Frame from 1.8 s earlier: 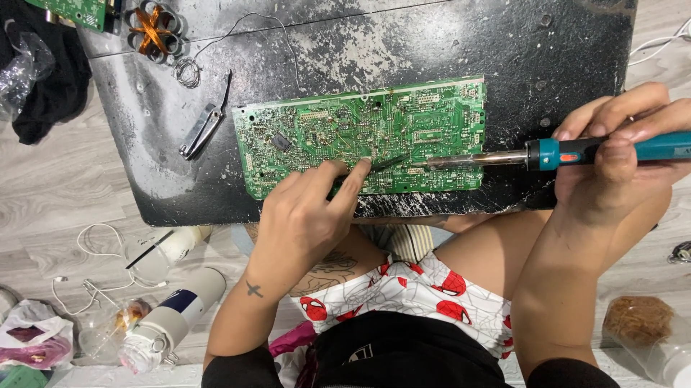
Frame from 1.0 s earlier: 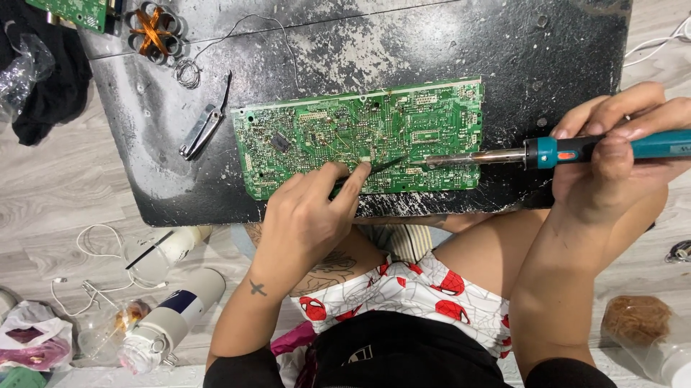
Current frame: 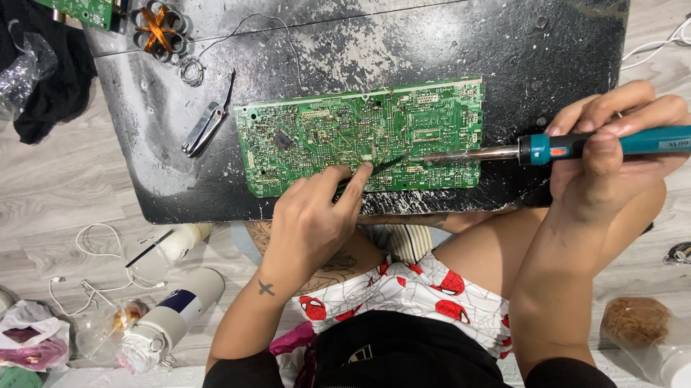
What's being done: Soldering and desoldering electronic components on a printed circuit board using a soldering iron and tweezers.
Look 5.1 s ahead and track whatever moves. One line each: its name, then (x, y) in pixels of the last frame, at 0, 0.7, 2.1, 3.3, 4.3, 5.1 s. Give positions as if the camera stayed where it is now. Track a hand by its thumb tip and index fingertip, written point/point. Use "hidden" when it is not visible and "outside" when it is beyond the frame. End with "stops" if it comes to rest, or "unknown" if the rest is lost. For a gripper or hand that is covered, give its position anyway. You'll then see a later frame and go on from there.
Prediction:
teal soldering iron: (557, 148) (557, 147) (570, 140) outside outside outside
black tweezers: (364, 176) (364, 175) (360, 176) (340, 245) (347, 256) (520, 225)
left hand: (350, 182)/(365, 161) (351, 182)/(364, 162) (347, 180)/(360, 159) (327, 258)/(328, 246) (348, 266)/(353, 248) (411, 213)/(406, 200)
right hand: (602, 138)/(620, 132) (599, 137)/(619, 129) (612, 122)/(632, 119) outside (547, 72)/(526, 36) (492, 206)/(496, 201)

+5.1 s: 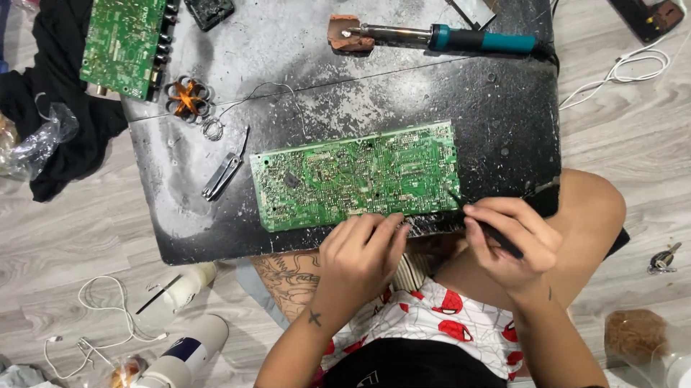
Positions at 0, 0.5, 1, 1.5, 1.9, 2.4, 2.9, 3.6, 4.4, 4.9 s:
black tweezers: (488, 227) (486, 223) (480, 235) (453, 233) (458, 232) (452, 229) (457, 226) (449, 224) (454, 222) (456, 225)
left hand: (403, 225)/(398, 215) (404, 196)/(401, 196) (388, 183)/(383, 170) (387, 235)/(390, 135) (384, 234)/(385, 126) (383, 233)/(385, 126) (381, 233)/(386, 131) (379, 231)/(384, 134) (383, 232)/(381, 133) (397, 231)/(369, 141)
right hand: (465, 214)/(468, 211) (466, 215)/(466, 217) (457, 223)/(458, 228) (439, 230)/(439, 219) (444, 233)/(444, 219) (444, 230)/(442, 216) (446, 227)/(446, 215) (444, 229)/(440, 213) (445, 227)/(446, 214) (445, 218)/(445, 207)

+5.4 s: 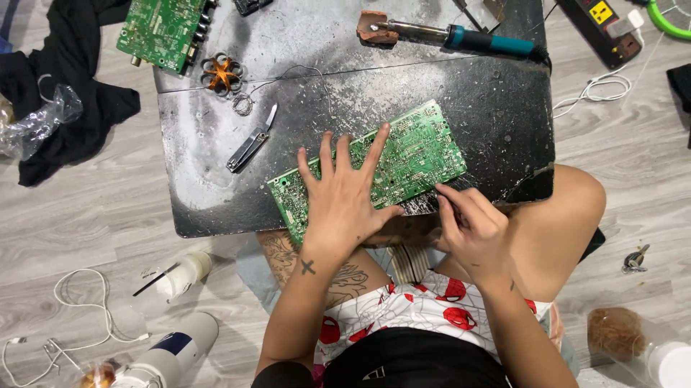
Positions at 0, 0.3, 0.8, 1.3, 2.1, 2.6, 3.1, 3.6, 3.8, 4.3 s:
black tweezers: (450, 202) (448, 203) (443, 203) (437, 198) (437, 187) (444, 188) (491, 183) (520, 180) (517, 182) (525, 200)
long green circuit board: (368, 174) (368, 174) (368, 174) (368, 174) (368, 174) (356, 168) (341, 155) (338, 126) (322, 117) (322, 113)
left hand: (402, 211)/(384, 124) (400, 215)/(385, 125) (394, 221)/(384, 129) (392, 219)/(381, 128) (375, 208)/(382, 114) (384, 201)/(383, 113) (364, 195)/(383, 102) (344, 158)/(372, 61) (335, 148)/(355, 58) (299, 164)/(347, 63)
right hand: (443, 200)/(439, 185) (445, 201)/(440, 185) (439, 198)/(431, 188) (434, 193)/(426, 185) (431, 182)/(424, 172) (440, 185)/(435, 173) (483, 182)/(484, 168) (521, 189)/(522, 180) (519, 196)/(519, 185) (521, 202)/(521, 193)

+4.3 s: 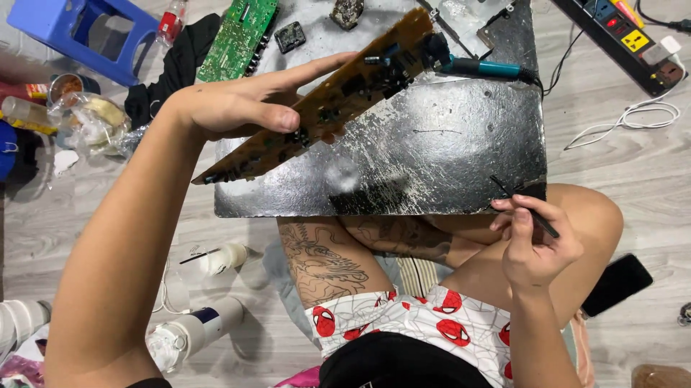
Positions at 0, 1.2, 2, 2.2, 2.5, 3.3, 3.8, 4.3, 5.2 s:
black tweezers: (525, 207) (528, 183) (444, 169) (445, 174) (438, 180) (439, 180) (430, 181) (430, 175) (426, 174)
long green circuit board: (327, 106) (356, 150) (367, 148) stops
left hand: (290, 129)/(346, 65) (368, 192)/(384, 108) (379, 188)/(387, 110) (380, 187)/(388, 110) (384, 186)/(388, 111) (382, 189)/(386, 112) (386, 189)/(388, 113) (382, 147)/(382, 140) (393, 145)/(385, 143)
right hand: (521, 209)/(520, 199) (519, 177)/(513, 175) (442, 172)/(440, 162) (445, 178)/(443, 165) (447, 185)/(438, 176) (448, 187)/(437, 174) (429, 190)/(424, 176) (428, 182)/(427, 172) (430, 181)/(424, 170)

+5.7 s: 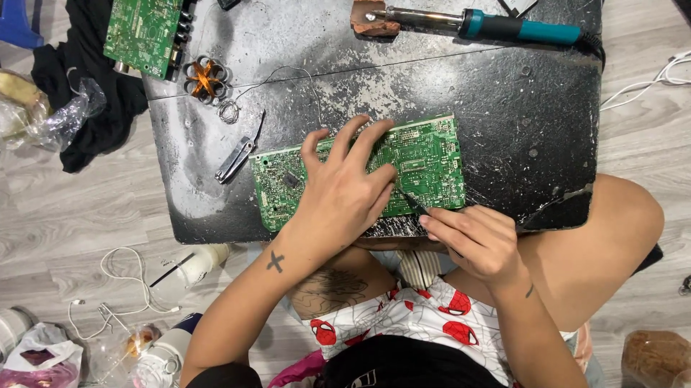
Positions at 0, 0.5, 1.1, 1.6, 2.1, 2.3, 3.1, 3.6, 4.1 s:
left hand: (388, 185)/(382, 181) (368, 171)/(361, 166) (364, 231)/(367, 153) (370, 210)/(385, 182) (367, 205)/(387, 181) (369, 203)/(387, 182) (377, 214)/(389, 184) stops

